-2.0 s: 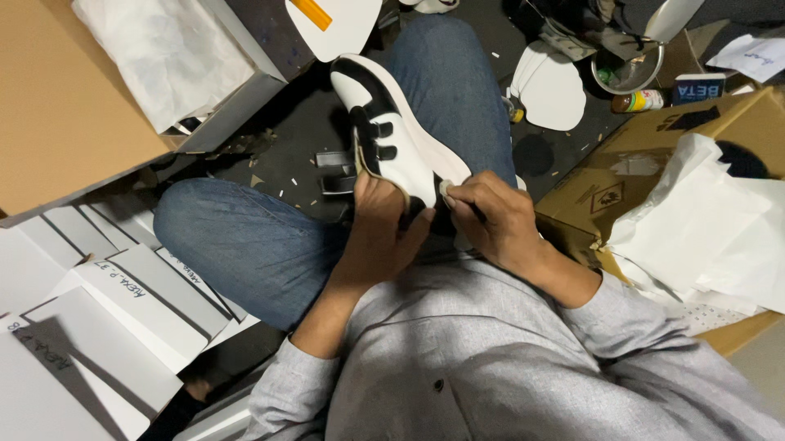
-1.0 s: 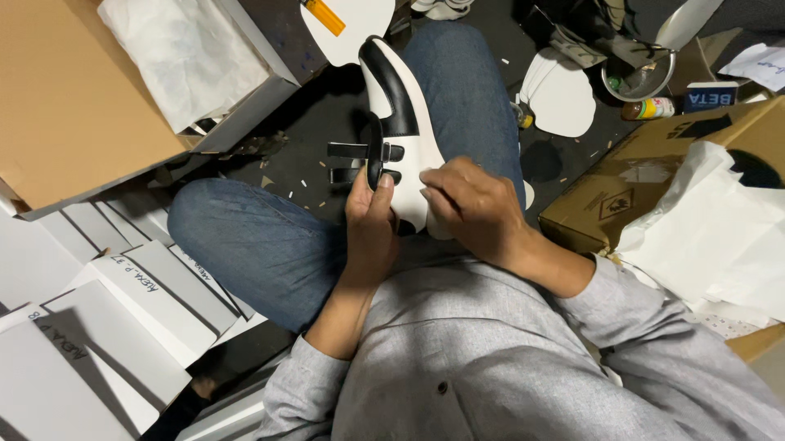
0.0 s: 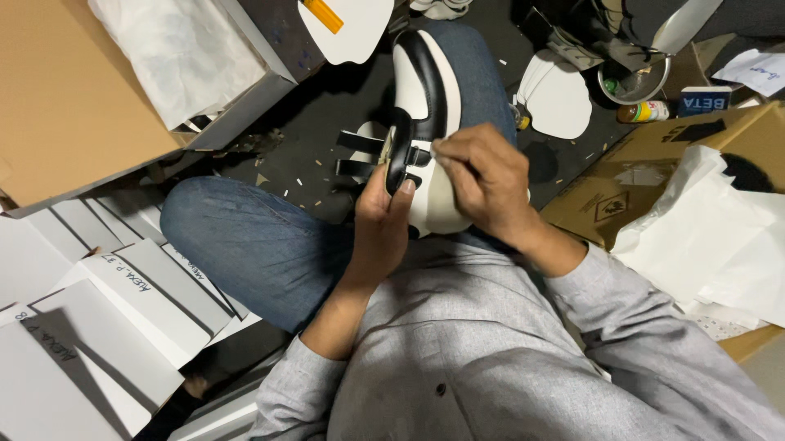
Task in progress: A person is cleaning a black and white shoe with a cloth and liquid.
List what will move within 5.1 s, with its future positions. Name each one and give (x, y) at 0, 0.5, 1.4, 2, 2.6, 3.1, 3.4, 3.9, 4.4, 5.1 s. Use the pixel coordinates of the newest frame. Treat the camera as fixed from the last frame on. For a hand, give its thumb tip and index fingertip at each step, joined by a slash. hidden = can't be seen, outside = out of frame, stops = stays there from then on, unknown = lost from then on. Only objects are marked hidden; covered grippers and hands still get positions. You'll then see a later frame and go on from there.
black and white strap shoe: (423, 129) (433, 125) (428, 128) (432, 123) (434, 130) (434, 125) (428, 128) (423, 130) (423, 127) (449, 133)
small beige cloth: (440, 203) (458, 201) (441, 230) (435, 225) (436, 220) (418, 203) (423, 214) (430, 204) (422, 222) (457, 186)
left hand: (410, 181)/(419, 171) (402, 176)/(428, 159) (404, 172)/(422, 146) (409, 163)/(423, 142) (409, 160)/(424, 145) (410, 162)/(428, 143) (403, 167)/(419, 146) (394, 178)/(407, 158) (395, 170)/(410, 153) (418, 185)/(434, 166)
right hand: (440, 155)/(433, 156) (449, 157)/(444, 154) (441, 202)/(434, 206) (429, 212)/(424, 208) (428, 223)/(427, 218) (423, 212)/(417, 215) (427, 231)/(424, 229) (431, 205)/(426, 202) (428, 235)/(426, 227) (476, 147)/(468, 140)

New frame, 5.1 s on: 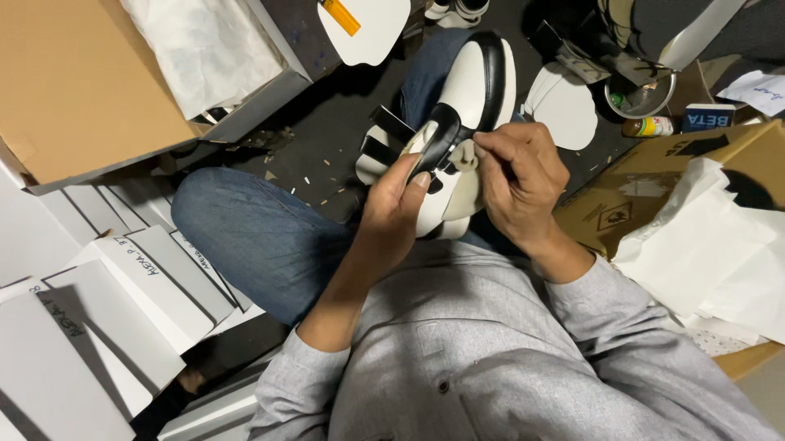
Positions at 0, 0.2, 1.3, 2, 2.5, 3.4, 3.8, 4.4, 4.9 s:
black and white strap shoe: (459, 132) (449, 131) (472, 165) (475, 167) (476, 163) (466, 142) (469, 142) (451, 139) (444, 143)
small beige cloth: (465, 184) (458, 189) (515, 120) (521, 135) (527, 150) (504, 184) (473, 224) (491, 239) (490, 230)
left hand: (426, 181)/(442, 164) (433, 193)/(441, 168) (493, 228)/(496, 238) (490, 239)/(489, 249) (491, 234)/(487, 238) (419, 190)/(441, 165) (441, 167)/(459, 164) (440, 141)/(447, 137) (430, 174)/(443, 139)
right hand: (485, 146)/(478, 139) (468, 164)/(459, 158) (530, 112)/(523, 109) (526, 119)/(524, 116) (525, 134)/(525, 131) (506, 174)/(504, 170) (471, 226)/(470, 226) (483, 222)/(479, 213) (491, 210)/(485, 201)

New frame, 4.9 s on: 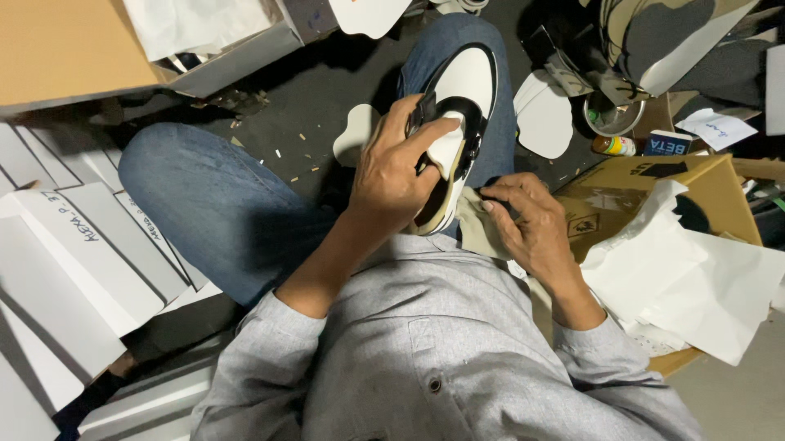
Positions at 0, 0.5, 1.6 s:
left hand: (435, 163)/(457, 128) (429, 169)/(456, 147) (457, 166)/(453, 131)
right hand: (487, 208)/(482, 198) (558, 141)/(562, 129) (480, 202)/(490, 177)

